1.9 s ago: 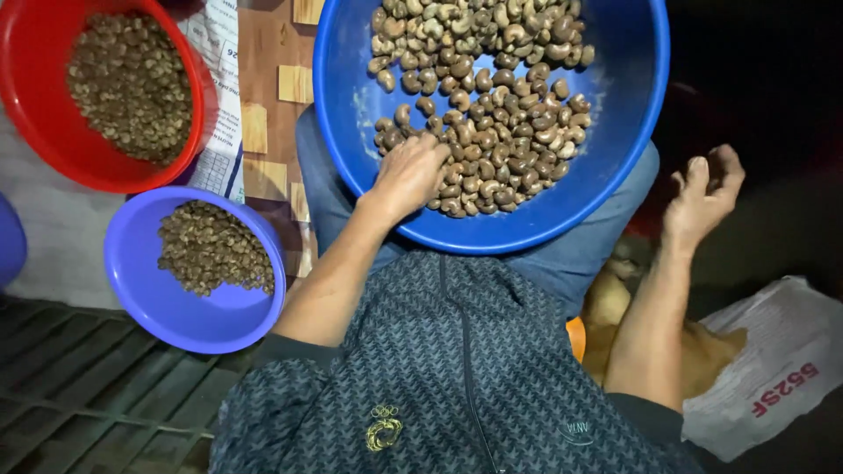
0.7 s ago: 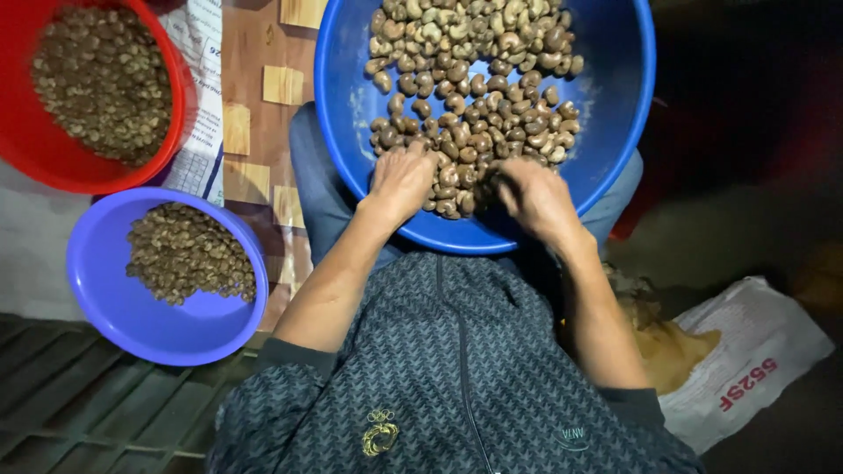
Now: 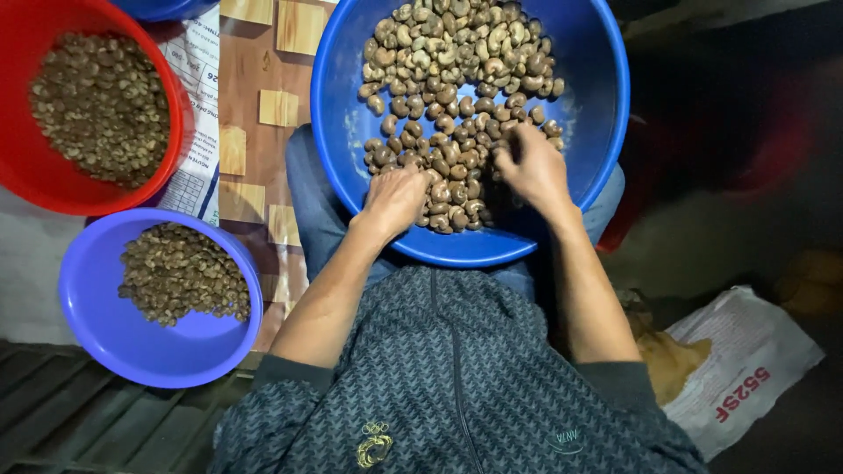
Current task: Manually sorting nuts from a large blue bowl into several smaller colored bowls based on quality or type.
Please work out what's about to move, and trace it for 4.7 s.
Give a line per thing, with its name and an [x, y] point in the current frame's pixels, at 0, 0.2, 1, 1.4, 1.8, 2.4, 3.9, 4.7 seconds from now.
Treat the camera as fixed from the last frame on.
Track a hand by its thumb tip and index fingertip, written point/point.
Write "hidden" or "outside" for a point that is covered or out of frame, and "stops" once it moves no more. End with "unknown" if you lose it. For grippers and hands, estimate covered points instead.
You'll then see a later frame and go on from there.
handful of cashew nuts: hidden [549, 150] [518, 122] [536, 139] hidden hidden hidden hidden
left hand: [417, 201]/[423, 194] [427, 206]/[427, 200] [432, 214]/[434, 198] [433, 223]/[433, 204] [435, 220]/[432, 207] [432, 214]/[433, 202] [399, 174]/[400, 135] [406, 92]/[399, 90]
right hand: [497, 154]/[510, 141] [567, 124]/[561, 117] [514, 117]/[524, 103] [544, 97]/[528, 112] [499, 161]/[504, 157] [505, 182]/[508, 175] [470, 188]/[466, 178] [471, 190]/[472, 171]

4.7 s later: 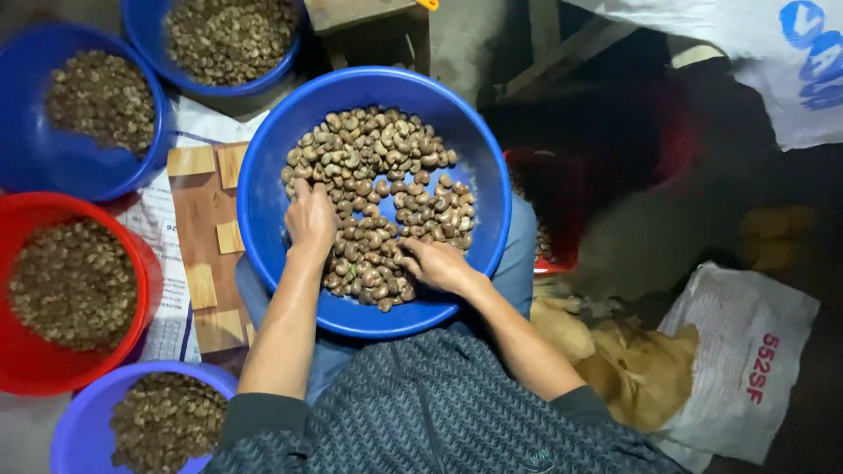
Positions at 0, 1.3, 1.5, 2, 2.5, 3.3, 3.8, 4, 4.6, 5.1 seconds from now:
handful of cashew nuts: hidden hidden hidden hidden hidden [370, 202] [402, 228] [402, 227] hidden hidden
left hand: [327, 199]/[321, 199] [324, 226]/[321, 221] [324, 232]/[323, 224] [305, 234]/[303, 221] [274, 228]/[279, 213] [309, 189]/[312, 192] [315, 184]/[309, 192] [328, 188]/[318, 193] [309, 212]/[316, 212] [309, 208]/[313, 213]
right hand: [403, 262]/[401, 245] [403, 263]/[401, 247] [406, 262]/[402, 245] [394, 237]/[391, 223] [340, 211]/[339, 201] [365, 193]/[351, 180] [392, 195]/[392, 204] [393, 195]/[393, 206] [359, 208]/[361, 196] [382, 230]/[384, 228]

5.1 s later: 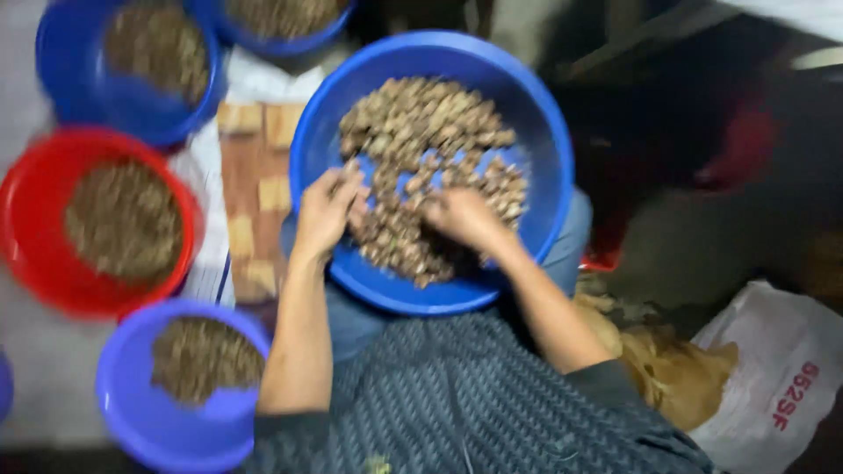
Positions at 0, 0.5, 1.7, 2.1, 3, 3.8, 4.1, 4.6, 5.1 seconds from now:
handful of cashew nuts: hidden hidden hidden hidden hidden [434, 200] [436, 211] [461, 201] [618, 210]
handful of cashew nuts: [356, 200] hidden hidden [355, 200] [373, 150] hidden hidden hidden hidden
left hand: [362, 179]/[363, 184] [380, 202]/[382, 190] [379, 166]/[374, 173] [343, 171]/[365, 182] [382, 149]/[372, 142] [418, 181]/[408, 180] [434, 214]/[432, 193] [420, 197]/[424, 185] [400, 226]/[401, 215]
right hand: [430, 209]/[431, 207] [432, 183]/[431, 173] [418, 176]/[420, 170] [395, 183]/[397, 173] [395, 171]/[403, 151] [443, 156]/[420, 180] [425, 165]/[423, 192] [464, 152]/[445, 171] [636, 188]/[619, 189]

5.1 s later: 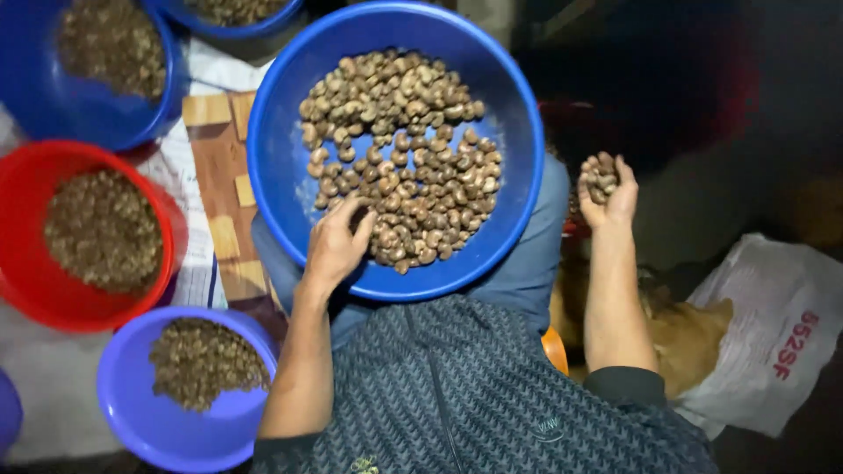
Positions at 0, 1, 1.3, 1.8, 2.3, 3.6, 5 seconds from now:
handful of cashew nuts: hidden hidden hidden hidden [469, 173] [415, 133] hidden
left hand: [372, 216]/[373, 204] [412, 248]/[408, 229] [407, 253]/[405, 236] [410, 253]/[407, 238] [349, 139]/[346, 130] [343, 148]/[341, 150] [341, 157]/[336, 151]
right hand: [618, 154]/[600, 156] [510, 140]/[505, 125] [463, 139]/[478, 126] [461, 132]/[470, 125] [483, 137]/[463, 157] [395, 105]/[405, 109] [361, 147]/[368, 147]

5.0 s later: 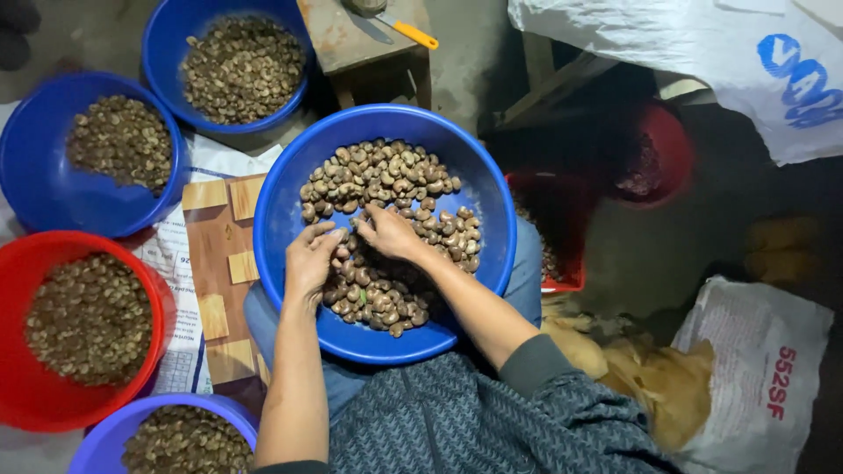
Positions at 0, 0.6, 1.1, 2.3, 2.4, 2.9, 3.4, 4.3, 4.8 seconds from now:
handful of cashew nuts: hidden [385, 255] [464, 225] hidden hidden hidden hidden hidden hidden
left hand: [340, 233]/[334, 228] [373, 236]/[372, 229] [369, 249]/[370, 239] [394, 300]/[391, 267] [402, 300]/[396, 281] [345, 242]/[350, 236] [352, 256]/[350, 248] [375, 215]/[370, 214] [385, 218]/[381, 213]
right hand: [356, 223]/[362, 223] [387, 212]/[369, 234] [470, 187]/[453, 201] [469, 197]/[461, 180] [396, 226]/[391, 202] [373, 287]/[365, 263] [362, 254]/[358, 222] [396, 211]/[396, 204] [390, 215]/[398, 212]

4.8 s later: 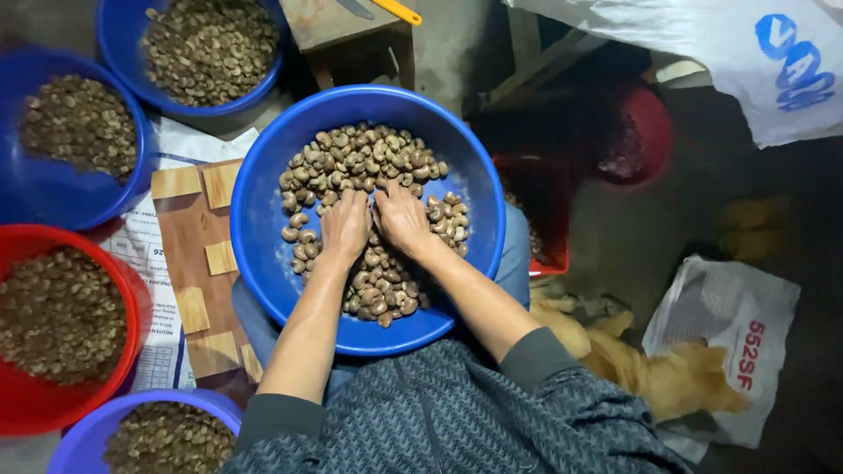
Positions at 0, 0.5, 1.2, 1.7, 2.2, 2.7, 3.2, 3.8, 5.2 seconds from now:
handful of cashew nuts: hidden [329, 245] [271, 266] [278, 250] [287, 251] [296, 252] hidden hidden [298, 257]
handful of cashew nuts: hidden hidden hidden hidden [384, 205] hidden hidden [424, 206] hidden
left hand: [368, 210]/[363, 205] [328, 229]/[332, 222] [250, 249]/[265, 245] [282, 233]/[287, 230] [328, 228]/[320, 225] [296, 218]/[299, 221] [333, 226]/[335, 229] [357, 242]/[350, 234] [297, 232]/[307, 232]
right hand: [373, 207]/[381, 204] [374, 213]/[380, 209] [382, 206]/[387, 199] [346, 215]/[354, 205] [380, 188]/[374, 185] [366, 210]/[374, 209] [355, 202]/[357, 208] [419, 174]/[409, 183] [388, 213]/[391, 196]

